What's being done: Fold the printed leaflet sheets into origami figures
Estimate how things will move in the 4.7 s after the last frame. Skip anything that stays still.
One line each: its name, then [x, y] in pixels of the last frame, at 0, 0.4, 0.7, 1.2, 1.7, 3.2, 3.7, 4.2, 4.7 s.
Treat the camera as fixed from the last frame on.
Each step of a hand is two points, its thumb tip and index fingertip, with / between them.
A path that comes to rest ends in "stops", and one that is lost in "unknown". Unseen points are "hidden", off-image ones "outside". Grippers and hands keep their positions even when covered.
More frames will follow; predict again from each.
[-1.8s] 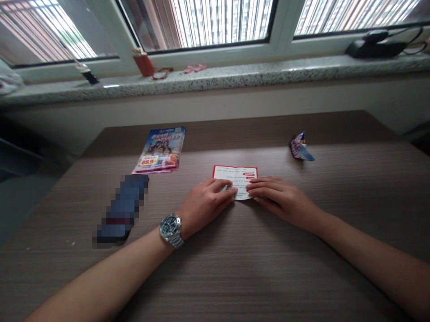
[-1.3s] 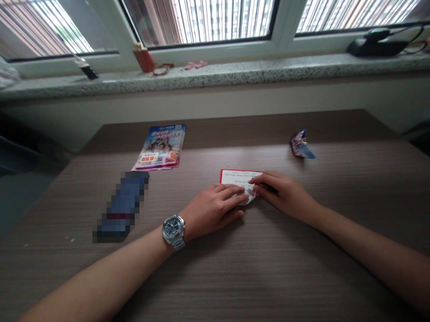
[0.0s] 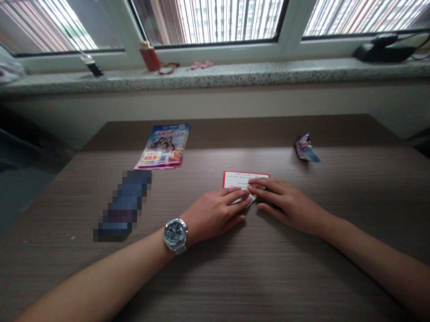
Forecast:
left hand: [245, 218]/[254, 201] [246, 219]/[255, 201] [245, 218]/[253, 201] [244, 218]/[254, 200] [242, 224]/[251, 208] [241, 222]/[251, 208] [241, 220]/[251, 208] [243, 223]/[252, 208] [245, 229]/[255, 208]
right hand: [261, 206]/[248, 190] [262, 206]/[248, 190] [262, 209]/[248, 193] [264, 212]/[248, 195] [264, 215]/[247, 200] unknown

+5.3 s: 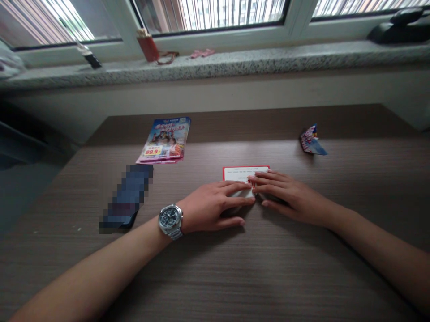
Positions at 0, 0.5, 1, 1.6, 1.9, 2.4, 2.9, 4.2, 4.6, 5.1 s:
left hand: [245, 224]/[258, 202] [245, 225]/[257, 203] [245, 225]/[256, 202] [245, 226]/[256, 202] [245, 225]/[256, 202] [245, 223]/[256, 202] [244, 221]/[257, 202] [238, 205]/[246, 199] [237, 204]/[244, 198] [239, 196]/[235, 193]
right hand: [265, 204]/[252, 193] [257, 195]/[256, 195] [270, 176]/[271, 180] [263, 190]/[263, 191] [270, 179]/[271, 182] [273, 182]/[268, 179] [269, 204]/[254, 198] [267, 204]/[254, 198] [266, 204]/[251, 196] [265, 207]/[249, 197]

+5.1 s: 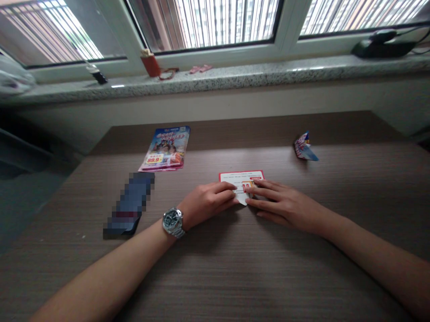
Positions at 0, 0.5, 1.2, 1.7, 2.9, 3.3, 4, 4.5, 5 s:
left hand: [237, 202]/[234, 199] [238, 204]/[234, 201] [235, 198]/[237, 196] [236, 192]/[239, 191] [241, 211]/[247, 197] [241, 216]/[248, 196] [246, 224]/[253, 195] stops
right hand: [261, 213]/[247, 203] [262, 216]/[246, 207] [261, 215]/[246, 206] [260, 216]/[244, 208] [261, 216]/[245, 203] [261, 216]/[245, 201] [261, 205]/[249, 190] [259, 206]/[247, 188] [258, 204]/[246, 186]

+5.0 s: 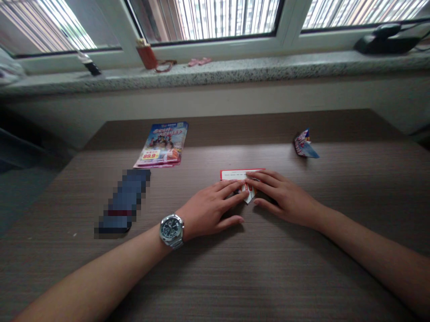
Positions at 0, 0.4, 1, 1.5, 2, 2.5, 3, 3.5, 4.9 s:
left hand: [245, 222]/[252, 193] [242, 220]/[250, 193] [244, 221]/[252, 194] [243, 220]/[251, 193] [242, 223]/[254, 198] [242, 223]/[255, 200] [242, 225]/[253, 203] [243, 229]/[254, 198] [240, 220]/[250, 193]
right hand: [257, 201]/[245, 183] [256, 203]/[245, 182] [257, 201]/[245, 183] [257, 202]/[245, 183] [258, 200]/[246, 182] [257, 201]/[246, 183] [258, 201]/[247, 182] [258, 201]/[247, 183] [263, 213]/[246, 192]

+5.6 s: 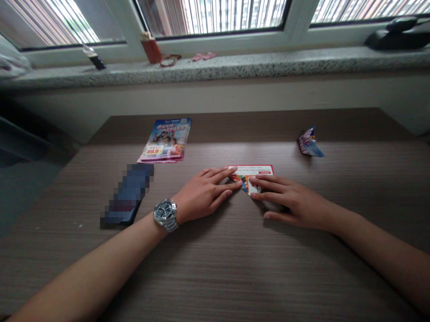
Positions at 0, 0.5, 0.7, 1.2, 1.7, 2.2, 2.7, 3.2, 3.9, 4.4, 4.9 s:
partly folded red-bordered printed leaflet: [251, 178] [252, 178] [252, 178] [250, 177] [249, 178] [249, 178] [250, 182] [247, 185] stops
left hand: [230, 193]/[243, 184] [225, 186]/[235, 173] [225, 186]/[234, 173] [243, 211]/[252, 191] [242, 211]/[254, 191] [242, 211]/[253, 191] [249, 214]/[257, 195] [238, 189]/[238, 170] [238, 190]/[236, 177] [240, 190]/[243, 180] [243, 196]/[243, 187]
right hand: [267, 215]/[252, 200] [267, 216]/[252, 199] [266, 216]/[251, 199] [265, 214]/[251, 197] [264, 209]/[251, 193] [267, 197]/[254, 187] [263, 188]/[260, 187] [257, 190]/[253, 183] [258, 190]/[255, 169] [257, 192]/[254, 183] [259, 198]/[248, 190]

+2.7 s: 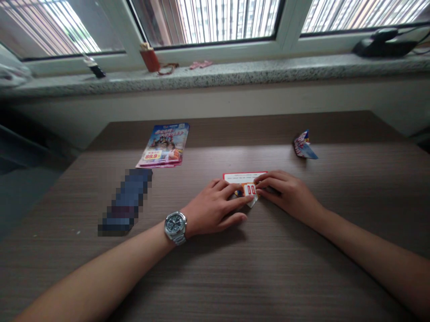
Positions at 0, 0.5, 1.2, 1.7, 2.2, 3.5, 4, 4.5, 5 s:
left hand: [246, 218]/[254, 198] [236, 192]/[235, 174] [236, 193]/[234, 181] [237, 194]/[240, 184] [241, 200]/[240, 190] [239, 208]/[248, 197] stops
right hand: [259, 191]/[257, 190] [254, 193]/[250, 186] [255, 193]/[251, 173] [255, 195]/[251, 186] [257, 201]/[245, 193] [256, 206]/[244, 195] [256, 204]/[244, 190] stops

